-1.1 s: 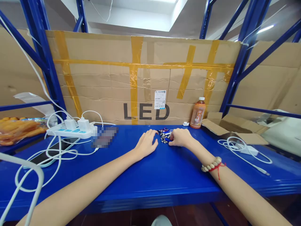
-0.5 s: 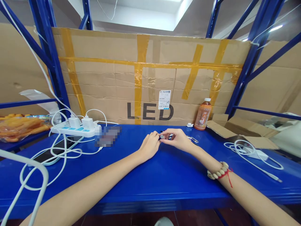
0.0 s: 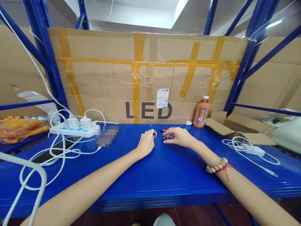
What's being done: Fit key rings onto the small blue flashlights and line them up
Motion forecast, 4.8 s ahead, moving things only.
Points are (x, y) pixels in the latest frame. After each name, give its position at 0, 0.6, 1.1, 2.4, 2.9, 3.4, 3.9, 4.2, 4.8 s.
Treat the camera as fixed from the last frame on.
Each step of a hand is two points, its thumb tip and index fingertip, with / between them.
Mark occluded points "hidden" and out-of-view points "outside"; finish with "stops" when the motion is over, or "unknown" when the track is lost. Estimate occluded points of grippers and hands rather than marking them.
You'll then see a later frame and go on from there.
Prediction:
left hand: (153, 135)/(157, 137) (160, 137)/(158, 139) (159, 137)/(159, 139) (161, 139)/(161, 139) (157, 137)/(157, 138) (159, 137)/(158, 138) (158, 135)/(158, 136) (157, 134)/(158, 135) (159, 136)/(161, 136)
right hand: (164, 142)/(163, 138) (165, 141)/(166, 140) (159, 136)/(159, 136) (163, 141)/(163, 139) (158, 136)/(158, 136) (159, 134)/(159, 134) (160, 132)/(159, 134) (168, 138)/(170, 138) (169, 140)/(168, 140)

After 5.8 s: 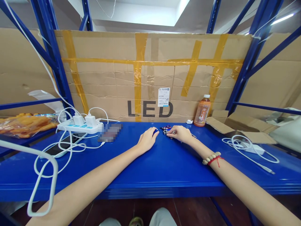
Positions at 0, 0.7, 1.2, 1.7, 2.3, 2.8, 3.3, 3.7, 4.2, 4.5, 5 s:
small blue flashlight: (156, 131) (159, 132) (159, 130) (160, 134) (159, 132) (159, 131) (160, 135) (159, 135) (160, 133) (160, 136) (160, 131)
left hand: (158, 131)/(159, 132) (160, 133)/(163, 133) (159, 131)/(162, 134) (161, 136)/(160, 137) (160, 134)/(164, 130) (159, 132)/(163, 132) (161, 136)/(162, 138) (160, 136)/(162, 137) (161, 135)/(163, 134) (162, 137)/(164, 136) (159, 132)/(162, 136)
right hand: (168, 134)/(168, 135) (162, 131)/(160, 130) (162, 132)/(160, 129) (162, 136)/(164, 137) (161, 132)/(163, 136) (162, 132)/(161, 129) (163, 136)/(166, 138) (161, 135)/(166, 138) (163, 133)/(165, 136) (162, 136)/(167, 139) (161, 132)/(161, 129)

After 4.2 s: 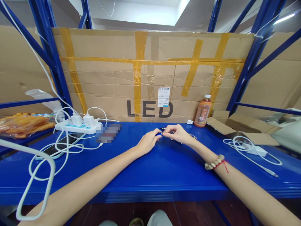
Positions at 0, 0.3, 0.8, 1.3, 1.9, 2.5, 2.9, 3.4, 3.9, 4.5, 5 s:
left hand: (161, 136)/(163, 135) (162, 138)/(164, 137) (159, 133)/(162, 137) (161, 138)/(161, 141) (160, 136)/(160, 137) (163, 139)/(168, 134) (160, 135)/(163, 135) (160, 133)/(161, 133) (160, 134)/(161, 134) (160, 134)/(162, 133) (160, 133)/(162, 129)
right hand: (163, 134)/(165, 137) (162, 137)/(167, 140) (161, 133)/(161, 130) (163, 138)/(166, 139) (160, 135)/(163, 138) (163, 137)/(170, 140) (160, 133)/(160, 133) (169, 136)/(169, 134) (167, 133)/(167, 133) (167, 127)/(166, 128) (162, 129)/(161, 130)

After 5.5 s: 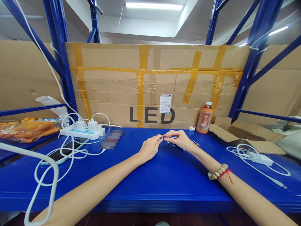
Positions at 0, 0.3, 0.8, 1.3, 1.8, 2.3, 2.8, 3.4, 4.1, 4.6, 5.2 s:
right hand: (164, 139)/(162, 137) (166, 141)/(165, 140) (164, 142)/(167, 144) (162, 140)/(165, 144) (163, 140)/(164, 143) (166, 133)/(168, 137) (169, 133)/(168, 130) (168, 143)/(168, 142) (168, 152)/(168, 150) (164, 150)/(169, 146) (163, 143)/(167, 142)

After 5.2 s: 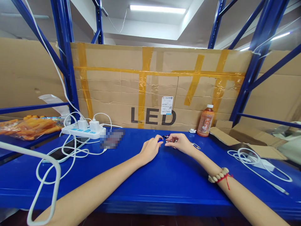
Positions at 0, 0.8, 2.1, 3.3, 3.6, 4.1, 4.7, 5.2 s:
right hand: (164, 144)/(168, 143) (164, 139)/(164, 139) (166, 141)/(163, 139) (166, 145)/(169, 146) (165, 144)/(169, 146) (163, 139)/(166, 142) stops

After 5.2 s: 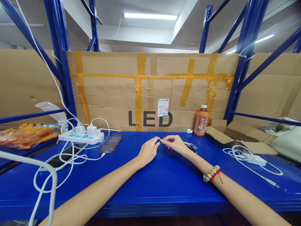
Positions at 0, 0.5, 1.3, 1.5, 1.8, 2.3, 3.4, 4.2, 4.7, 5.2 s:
left hand: (159, 143)/(162, 141) (159, 142)/(161, 141) (160, 146)/(160, 147) (160, 147)/(160, 147) (160, 147)/(159, 148) (160, 146)/(160, 146) (159, 144)/(159, 144) (160, 143)/(160, 143) (159, 142)/(159, 144) (156, 137)/(154, 142)
right hand: (161, 141)/(162, 143) (162, 142)/(161, 141) (161, 148)/(164, 148) (160, 147)/(165, 149) (160, 146)/(165, 149) (159, 145)/(164, 149) (162, 139)/(162, 144) (174, 140)/(172, 138) (175, 140)/(175, 140) (160, 143)/(161, 144)

